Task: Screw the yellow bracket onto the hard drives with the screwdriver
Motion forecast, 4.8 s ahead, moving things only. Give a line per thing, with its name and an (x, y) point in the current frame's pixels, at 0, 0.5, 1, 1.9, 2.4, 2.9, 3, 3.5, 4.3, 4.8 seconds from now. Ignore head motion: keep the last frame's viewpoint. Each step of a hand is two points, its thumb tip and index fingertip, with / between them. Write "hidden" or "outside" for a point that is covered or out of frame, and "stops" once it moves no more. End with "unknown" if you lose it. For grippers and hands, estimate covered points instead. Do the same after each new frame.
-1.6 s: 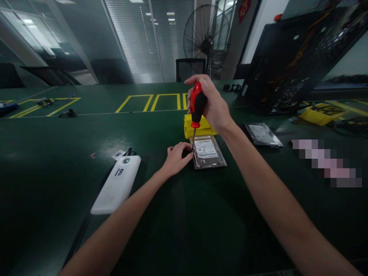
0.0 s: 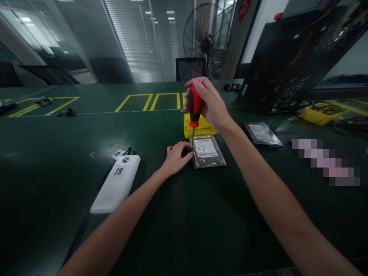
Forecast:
right hand: (170, 85)/(162, 89) (162, 90)/(161, 81) (171, 82)/(163, 87) (166, 88)/(167, 87) (167, 86)/(165, 83) (171, 84)/(166, 86) (171, 85)/(167, 87) (174, 80)/(162, 82) (164, 88)/(161, 85) (170, 84)/(163, 88)

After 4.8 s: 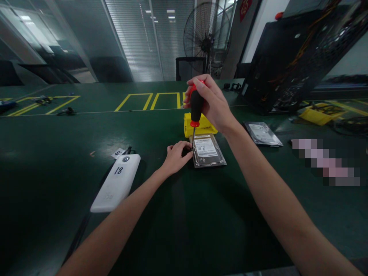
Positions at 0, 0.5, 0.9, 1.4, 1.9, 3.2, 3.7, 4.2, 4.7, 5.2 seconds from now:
right hand: (172, 83)/(164, 87) (166, 86)/(163, 87) (171, 83)/(161, 89) (169, 86)/(164, 87) (172, 84)/(162, 86) (165, 87)/(165, 89) (173, 80)/(160, 90) (167, 86)/(164, 89) (165, 88)/(162, 83) (173, 81)/(161, 88)

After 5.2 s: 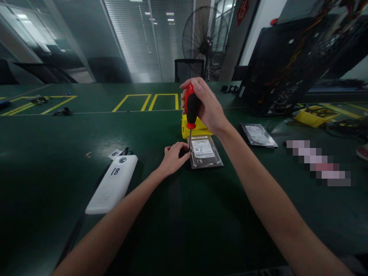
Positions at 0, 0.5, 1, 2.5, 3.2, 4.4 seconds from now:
right hand: (169, 84)/(157, 90) (165, 89)/(161, 91) (160, 90)/(159, 88) (172, 80)/(155, 89) (162, 91)/(161, 87) (161, 92)/(160, 90)

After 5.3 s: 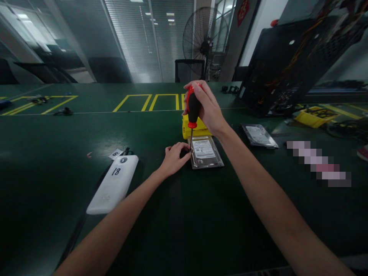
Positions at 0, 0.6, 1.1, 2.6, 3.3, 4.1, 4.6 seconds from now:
red and black screwdriver: (193, 115) (195, 114) (191, 115) (194, 116) (194, 115) (194, 116) (202, 107)
right hand: (169, 87)/(160, 90) (161, 93)/(164, 87) (165, 90)/(155, 89) (164, 90)/(163, 90) (164, 88)/(160, 87) (159, 94)/(164, 92) (181, 74)/(177, 79)

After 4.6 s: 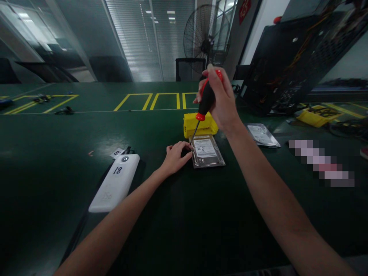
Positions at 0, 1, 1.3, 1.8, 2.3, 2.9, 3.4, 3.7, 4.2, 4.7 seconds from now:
red and black screwdriver: (205, 106) (218, 108) (217, 108) (216, 109) (211, 109) (207, 107) (201, 110) (195, 114) stops
left hand: (163, 154)/(164, 150) (160, 153)/(161, 150) (158, 158)/(158, 156) (160, 149)/(160, 149) (164, 148)/(164, 142) (165, 150)/(164, 144) (165, 150)/(164, 142) (166, 151)/(164, 144) (166, 151)/(164, 143) (162, 152)/(162, 148)
right hand: (183, 71)/(179, 77) (191, 71)/(188, 83) (189, 72)/(185, 83) (184, 74)/(183, 84) (183, 74)/(180, 85) (192, 68)/(185, 79) (179, 77)/(175, 84) (169, 83)/(167, 89) (165, 86)/(166, 89) (169, 86)/(165, 87)

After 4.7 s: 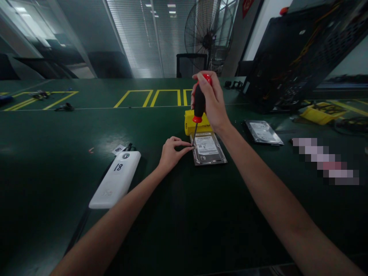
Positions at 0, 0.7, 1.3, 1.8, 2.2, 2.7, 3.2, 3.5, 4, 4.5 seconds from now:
left hand: (164, 149)/(163, 146) (160, 143)/(164, 145) (164, 148)/(164, 146) stops
right hand: (172, 78)/(168, 81) (170, 81)/(161, 78) (167, 85)/(162, 77) (167, 85)/(161, 77) (163, 88)/(161, 81) (170, 84)/(164, 77) (170, 85)/(163, 78) (169, 85)/(162, 72) (169, 85)/(160, 77) (165, 86)/(159, 78)

